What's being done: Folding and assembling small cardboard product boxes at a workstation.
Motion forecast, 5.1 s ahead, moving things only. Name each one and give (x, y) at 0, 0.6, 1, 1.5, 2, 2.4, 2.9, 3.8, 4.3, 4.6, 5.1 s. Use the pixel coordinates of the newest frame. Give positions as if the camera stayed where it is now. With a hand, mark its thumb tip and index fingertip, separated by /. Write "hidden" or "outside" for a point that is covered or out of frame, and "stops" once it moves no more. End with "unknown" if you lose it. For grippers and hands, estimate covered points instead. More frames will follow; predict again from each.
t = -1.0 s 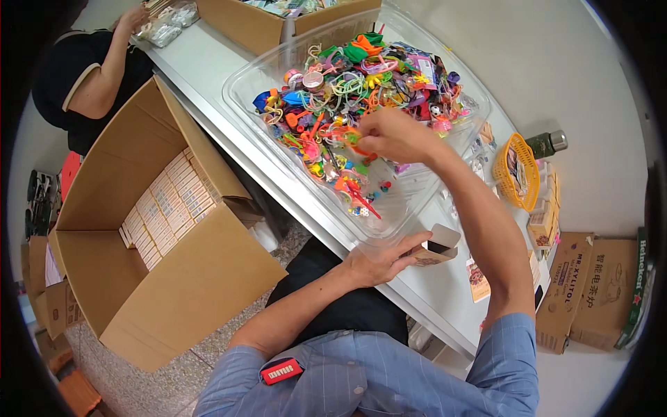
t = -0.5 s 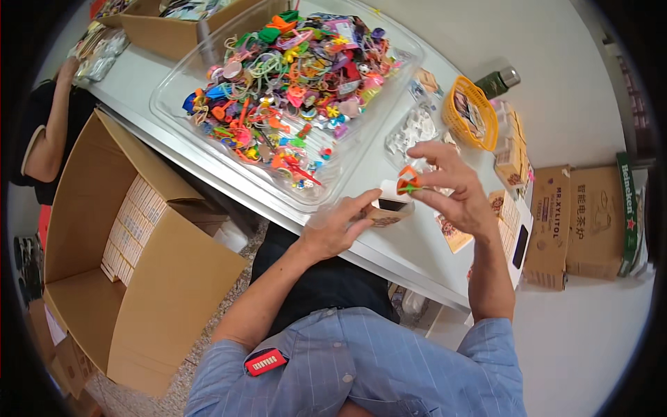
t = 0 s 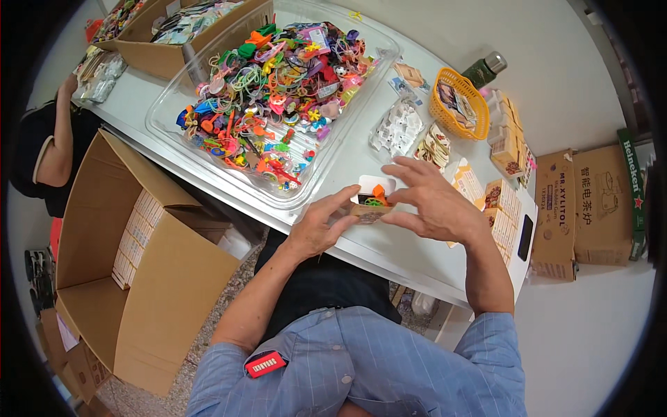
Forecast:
small yellow printed product box: (371, 205) (373, 208) (376, 210) (372, 212) (370, 213) (366, 230) (368, 235) (365, 236) (411, 248) (479, 266) (504, 268)
orange and green plastic toy: (376, 196) (368, 207) hidden hidden hidden hidden hidden hidden hidden hidden hidden
left hand: (354, 221)/(357, 185) (353, 222)/(358, 189) (353, 223)/(372, 204) (361, 217)/(367, 202) (363, 218)/(367, 201) (360, 212)/(363, 208) (373, 213)/(374, 214) (362, 225)/(367, 218) (363, 223)/(367, 203) (361, 225)/(364, 208) (416, 270)/(417, 251)
right hand: (396, 213)/(394, 202) (413, 199)/(408, 185) (387, 211)/(380, 201) (384, 222)/(380, 211) (382, 217)/(380, 206) (383, 217)/(379, 212) (389, 224)/(387, 221) (378, 238)/(382, 225) (414, 260)/(435, 238) (476, 265)/(484, 268) (502, 258)/(508, 260)

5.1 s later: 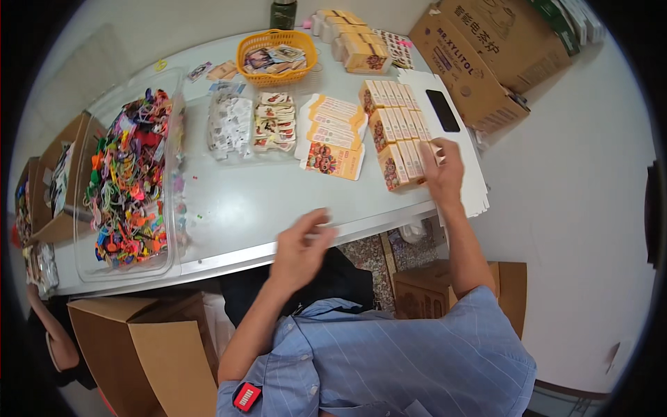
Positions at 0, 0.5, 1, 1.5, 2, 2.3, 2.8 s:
small yellow printed product box: (431, 156) (422, 170) (401, 200) (397, 203) (402, 206) (399, 207) hidden
row of yellow product boxes: (403, 164) (400, 168) (385, 187) (384, 190) (392, 193) (389, 194) (365, 219)
left hand: (328, 228)/(322, 209) (396, 179)/(377, 170) (407, 203)/(355, 185) (402, 218)/(356, 163) (391, 220)/(365, 162) (389, 217)/(367, 160) (347, 299)/(298, 197)
right hand: (421, 149)/(430, 146) (425, 166)/(425, 172) (409, 189)/(403, 195) (401, 205)/(394, 206) (429, 175)/(401, 161) (418, 175)/(373, 169) (421, 174)/(397, 162)

